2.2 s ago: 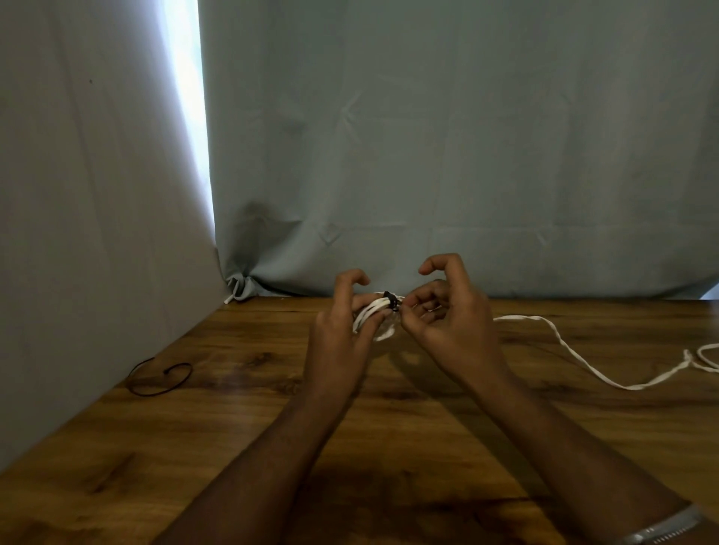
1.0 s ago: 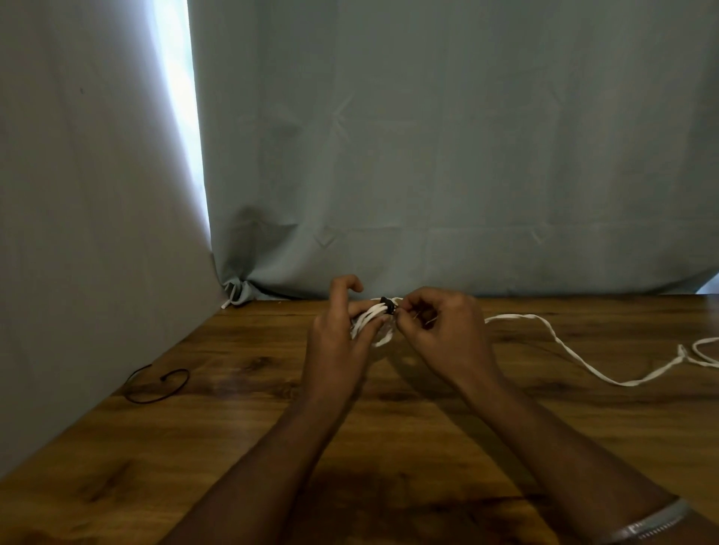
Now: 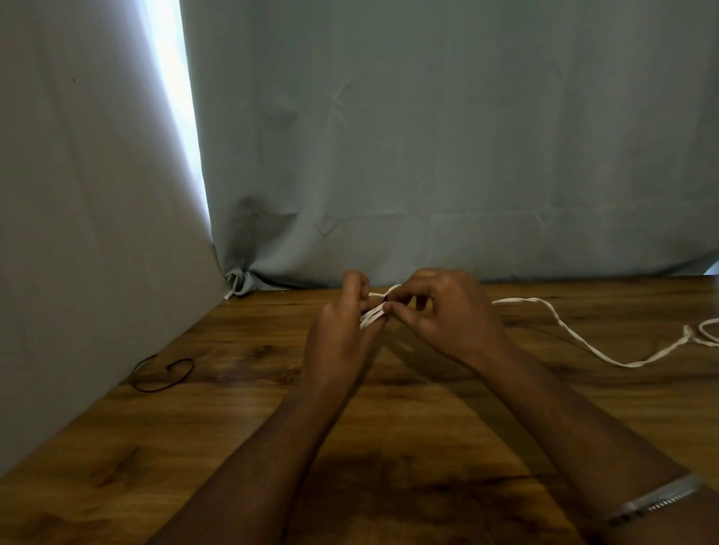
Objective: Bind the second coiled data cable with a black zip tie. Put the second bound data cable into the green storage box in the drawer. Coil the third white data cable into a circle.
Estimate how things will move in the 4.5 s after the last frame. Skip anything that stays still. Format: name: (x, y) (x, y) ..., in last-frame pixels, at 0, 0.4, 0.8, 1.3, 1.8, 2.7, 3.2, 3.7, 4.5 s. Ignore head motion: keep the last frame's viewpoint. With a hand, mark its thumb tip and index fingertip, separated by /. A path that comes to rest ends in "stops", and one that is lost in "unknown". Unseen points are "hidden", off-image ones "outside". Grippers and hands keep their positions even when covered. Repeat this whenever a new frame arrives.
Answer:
coiled white data cable with black tie: (374, 314) (391, 316) (391, 329) (397, 307) (433, 318) hidden hidden hidden hidden
white data cable: (567, 329) (567, 329) (567, 329) (567, 329) (567, 329) (567, 329) (567, 329) (567, 329) (547, 306)
left hand: (393, 309)/(370, 297) (400, 318)/(390, 304) (391, 312)/(366, 293) (385, 310)/(383, 303) (416, 322)/(411, 319) unknown
right hand: (387, 304)/(388, 302) (400, 309)/(414, 320) (401, 299)/(399, 288) (409, 303)/(412, 289) (461, 314)/(462, 303) unknown

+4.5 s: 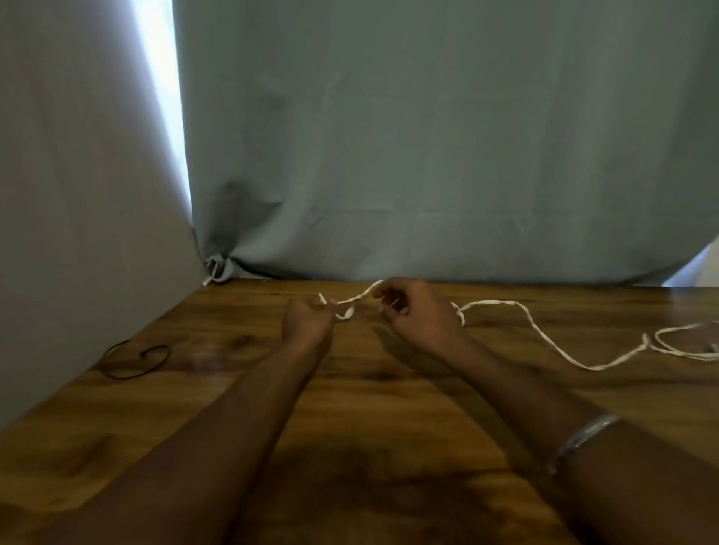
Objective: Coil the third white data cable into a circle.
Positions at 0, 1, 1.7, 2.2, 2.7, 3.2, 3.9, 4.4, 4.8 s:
white data cable: (520, 307) (525, 308) (506, 357) (370, 326) (392, 339) (360, 286) (446, 298) (460, 308) (375, 349)
left hand: (334, 297)/(322, 309) (330, 282)/(342, 283) (325, 274)/(342, 285) (359, 268)/(358, 314) (368, 296)/(380, 313) (323, 269)/(325, 282) (324, 274)/(338, 292) (361, 313)/(364, 324) (363, 280)/(360, 305)
right hand: (381, 307)/(372, 296) (396, 297)/(385, 266) (358, 317)/(343, 313) (356, 292)/(355, 301) (374, 282)/(378, 282) (370, 313)/(371, 298) (353, 331)/(341, 319) (359, 305)/(368, 304) (363, 289)/(369, 319)

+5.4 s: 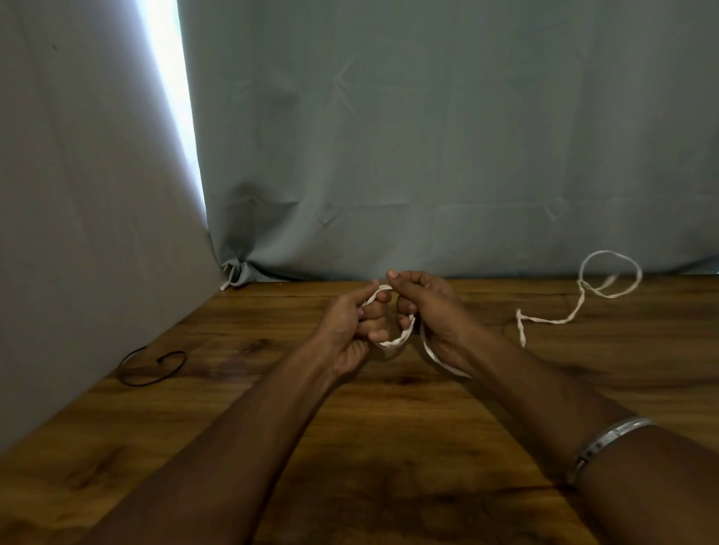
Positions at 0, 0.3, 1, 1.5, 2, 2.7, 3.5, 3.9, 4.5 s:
white data cable: (402, 335) (382, 308) (362, 321) (395, 322) (385, 312) (380, 309) (356, 306) (337, 292) (382, 335)
left hand: (378, 282)/(381, 299) (351, 275)/(352, 289) (361, 282)/(382, 299) (382, 274)/(387, 312) (368, 280)/(376, 304) (363, 278)/(372, 292) (337, 271)/(325, 292) (317, 264)/(329, 282) (377, 287)/(379, 318)
right hand: (387, 272)/(392, 282) (382, 297)/(394, 294) (369, 314)/(359, 314) (390, 280)/(384, 297) (393, 287)/(383, 301) (391, 284)/(386, 302) (379, 312)/(373, 311) (389, 308)/(371, 308) (371, 318)/(384, 291)

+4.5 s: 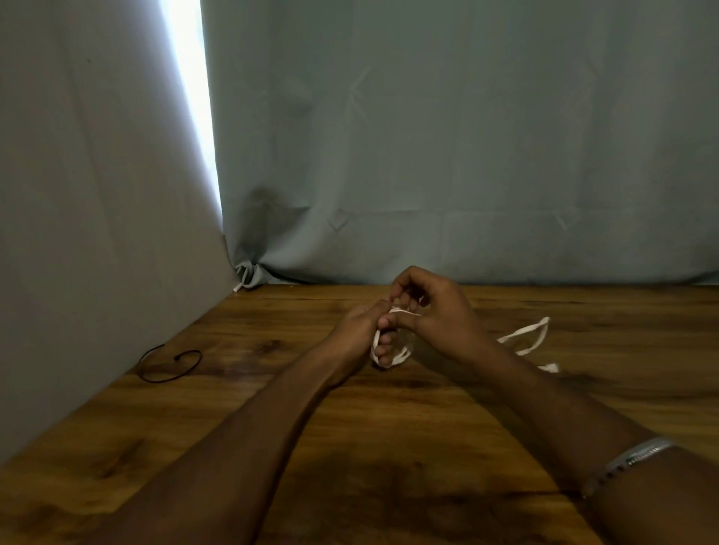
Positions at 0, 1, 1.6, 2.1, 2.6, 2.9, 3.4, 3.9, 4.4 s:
white data cable: (392, 339) (394, 330) (326, 292) (369, 312) (396, 348) (395, 345) (389, 342) (379, 338) (389, 321)
left hand: (387, 292)/(389, 323) (388, 282)/(382, 307) (299, 264)/(305, 282) (356, 274)/(372, 304) (395, 281)/(414, 311) (391, 276)/(396, 315) (379, 294)/(381, 315) (368, 288)/(372, 316) (375, 284)/(388, 309)
right hand: (381, 322)/(395, 297) (386, 286)/(384, 292) (410, 306)/(402, 309) (377, 331)/(381, 315) (379, 317)/(390, 304) (382, 302)/(388, 308) (381, 293)/(386, 289) (369, 316)/(365, 311) (398, 293)/(399, 294)

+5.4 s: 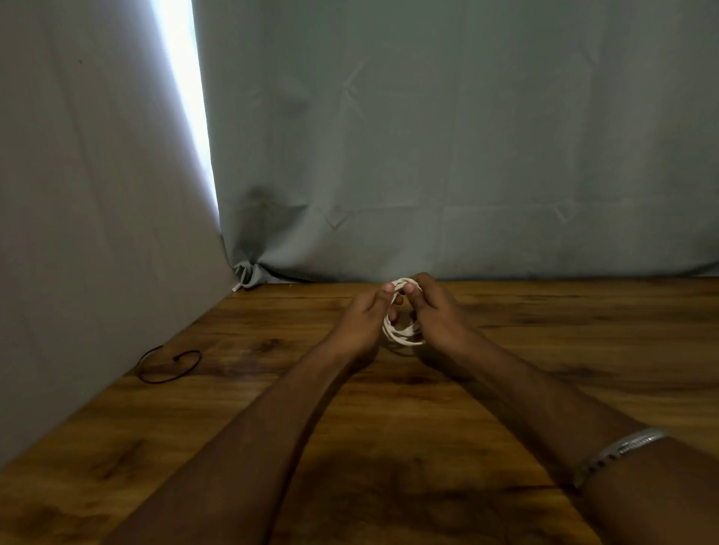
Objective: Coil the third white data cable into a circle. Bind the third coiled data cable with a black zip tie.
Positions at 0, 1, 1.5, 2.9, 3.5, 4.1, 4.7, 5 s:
white data cable: (402, 312) (176, 300) (179, 305) (343, 313) (347, 316) (341, 325) (345, 323) (347, 320)
black zip tie: (169, 365) (169, 365) (192, 372) (347, 338) (356, 339) (356, 329) (352, 319) (351, 321)
left hand: (392, 285)/(399, 317) (140, 290)/(156, 305) (142, 298)/(156, 310) (325, 295)/(333, 300) (339, 292)/(348, 295) (335, 299)/(347, 306) (341, 296)/(344, 303) (342, 292)/(350, 294)
right hand: (408, 283)/(399, 296) (286, 350)/(283, 336) (217, 364)/(213, 370) (369, 337)/(359, 339) (371, 337)/(380, 343) (370, 328)/(379, 334) (373, 324)/(386, 333) (367, 333)/(384, 339)

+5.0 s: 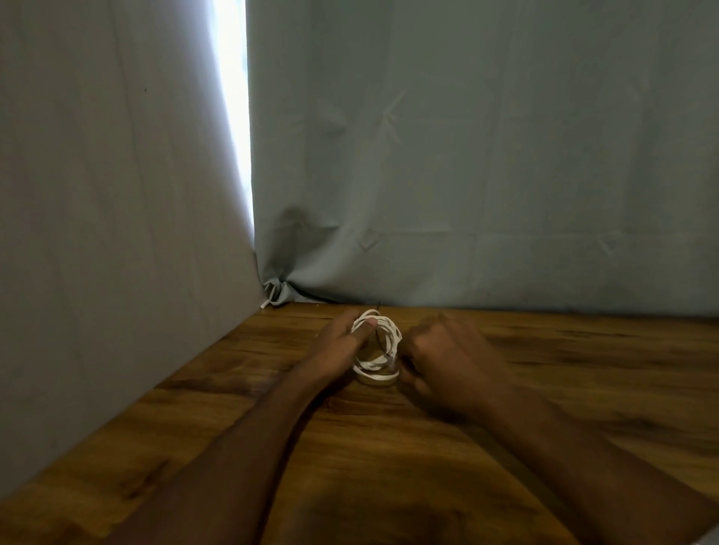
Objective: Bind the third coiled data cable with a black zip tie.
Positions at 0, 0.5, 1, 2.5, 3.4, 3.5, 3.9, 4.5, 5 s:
white data cable: (376, 346) (376, 345) (382, 347) (382, 350) (414, 370) (415, 368) (417, 374) (421, 368) (397, 346)
black zip tie: (384, 349) (382, 326) (384, 317) (387, 361) (422, 396) (424, 397) (433, 395) (441, 390) (399, 344)
left hand: (373, 317)/(381, 319) (376, 320)/(379, 322) (385, 323)/(385, 313) (376, 323)/(381, 325) (419, 338)/(426, 335) (417, 337)/(424, 336) (427, 342)/(435, 334) (424, 335)/(429, 339) (391, 311)/(397, 313)
right hand: (399, 363)/(417, 370) (403, 373)/(406, 368) (398, 362)/(393, 352) (407, 358)/(402, 355) (424, 320)/(422, 323) (423, 322)/(422, 329) (428, 323)/(426, 333) (442, 315)/(440, 328) (430, 305)/(423, 334)

